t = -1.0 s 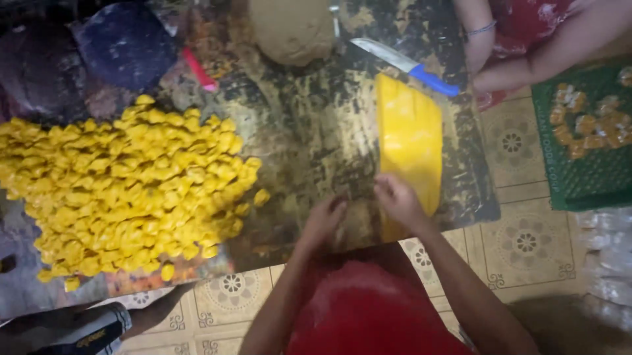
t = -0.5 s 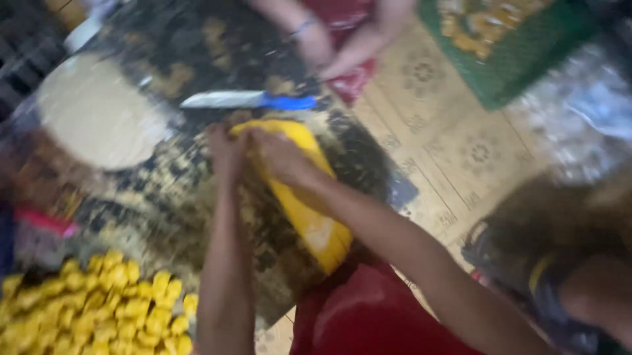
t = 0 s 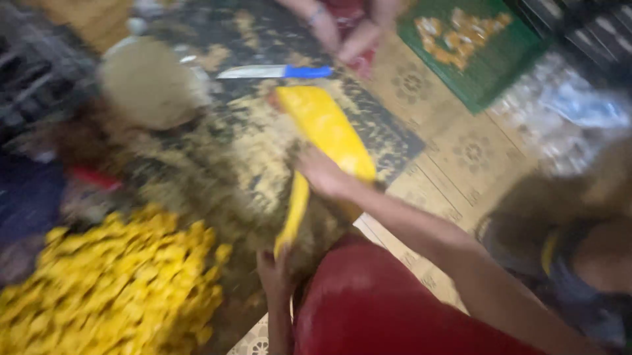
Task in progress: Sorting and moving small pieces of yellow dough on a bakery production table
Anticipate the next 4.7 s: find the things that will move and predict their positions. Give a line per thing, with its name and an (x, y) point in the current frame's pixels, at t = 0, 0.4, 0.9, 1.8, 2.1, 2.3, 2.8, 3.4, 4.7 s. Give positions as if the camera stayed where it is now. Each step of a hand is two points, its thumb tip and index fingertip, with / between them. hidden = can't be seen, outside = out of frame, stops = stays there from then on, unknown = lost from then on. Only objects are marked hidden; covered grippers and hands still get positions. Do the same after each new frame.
long yellow dough strip: (297, 202) (287, 259) (299, 238) (299, 211) (302, 203) (300, 205) (294, 217) (302, 234) (296, 247)
left hand: (283, 252)/(271, 248) (262, 317)/(249, 308) (254, 295)/(261, 295) (245, 286)/(225, 280) (257, 279)/(267, 284) (242, 274)/(253, 280) (256, 278)/(259, 280) (230, 278)/(213, 281) (232, 269)/(239, 271)
right hand: (309, 181)/(294, 166) (324, 210)/(319, 195) (309, 238)/(301, 220) (263, 303)/(241, 291) (269, 298)/(260, 287) (271, 301)/(272, 289) (262, 298)/(248, 287) (255, 289)/(247, 277) (277, 312)/(271, 303)

